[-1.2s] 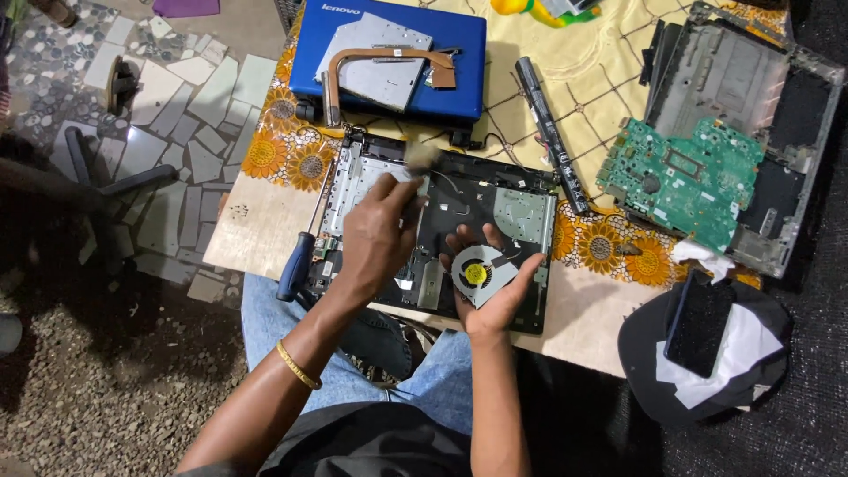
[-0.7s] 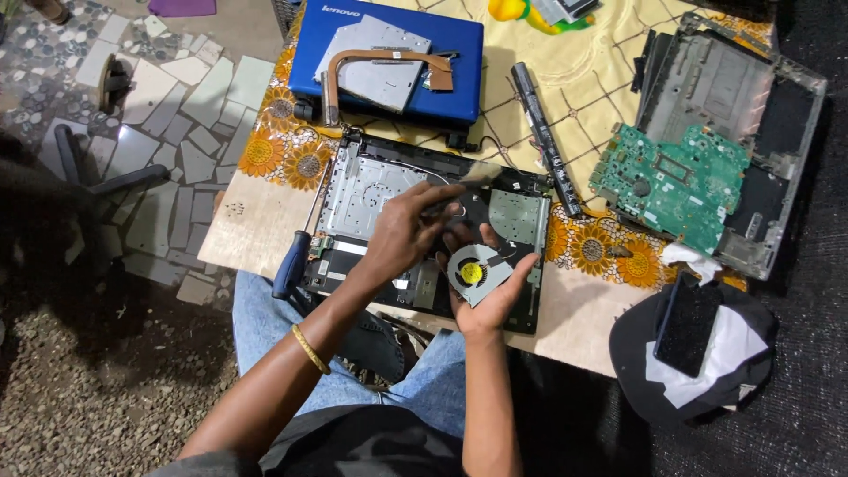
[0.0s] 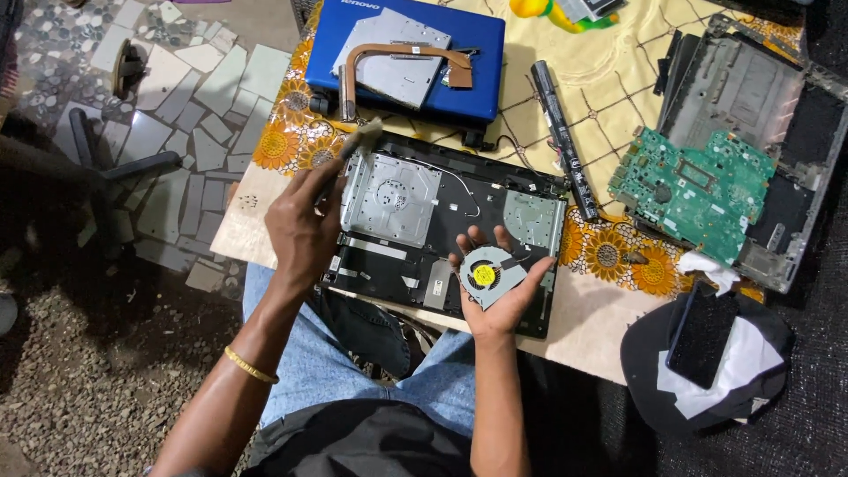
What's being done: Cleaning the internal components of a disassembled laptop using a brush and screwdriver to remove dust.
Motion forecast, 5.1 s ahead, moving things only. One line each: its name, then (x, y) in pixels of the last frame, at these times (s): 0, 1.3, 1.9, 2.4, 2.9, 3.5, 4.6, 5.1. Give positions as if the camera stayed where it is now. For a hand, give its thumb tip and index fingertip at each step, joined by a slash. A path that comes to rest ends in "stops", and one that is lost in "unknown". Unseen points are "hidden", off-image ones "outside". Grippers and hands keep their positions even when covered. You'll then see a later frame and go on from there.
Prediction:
paintbrush with grey handle: (343, 158) (330, 189) (315, 281) (356, 237) (347, 240) (294, 192) stops
laptop cooling fan with yellow sticker: (490, 276) (488, 274) (489, 276) (488, 276) (488, 276) (492, 273) (539, 340) (417, 320)
left hand: (341, 179)/(345, 164) (329, 177)/(334, 185) (342, 283)/(337, 292) (350, 242)/(352, 249) (281, 238)/(301, 250) (298, 256)/(300, 246) (437, 363)/(448, 340) (394, 335)/(404, 332)
right hand: (555, 264)/(502, 227) (556, 263)/(501, 227) (555, 263)/(502, 228) (553, 265)/(500, 230) (553, 264)/(502, 228) (564, 259)/(510, 225) (606, 314)/(539, 292) (458, 317)/(453, 307)

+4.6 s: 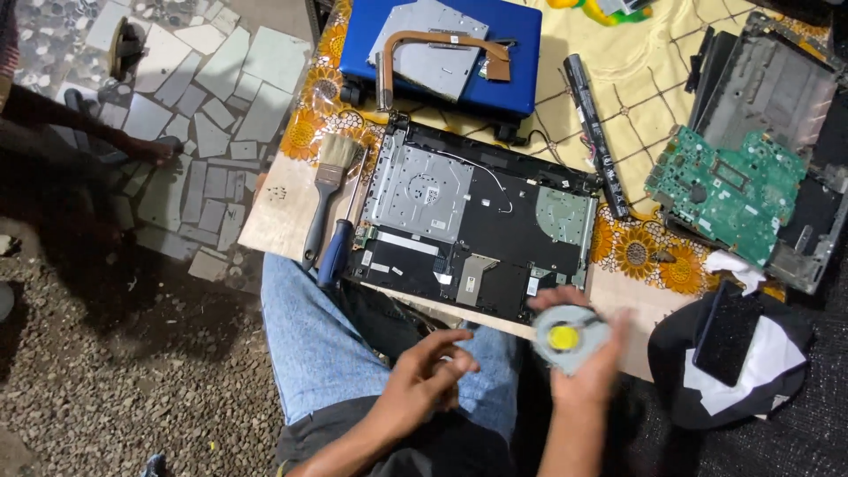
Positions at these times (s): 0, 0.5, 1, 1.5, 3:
laptop cooling fan with yellow sticker: (570, 338) (449, 316) (455, 66) (456, 76) (456, 76)
opened black laptop chassis with metal plates: (474, 223) (474, 223) (474, 223) (474, 223) (470, 242)
left hand: (465, 359)/(473, 336) (421, 330)/(430, 327) (388, 337)/(401, 340) (338, 279)/(320, 254) (368, 278)/(341, 240)
right hand: (632, 312)/(563, 290) (482, 313)/(477, 303) (475, 81)/(471, 87) (621, 294)/(618, 286) (563, 341)/(558, 333)

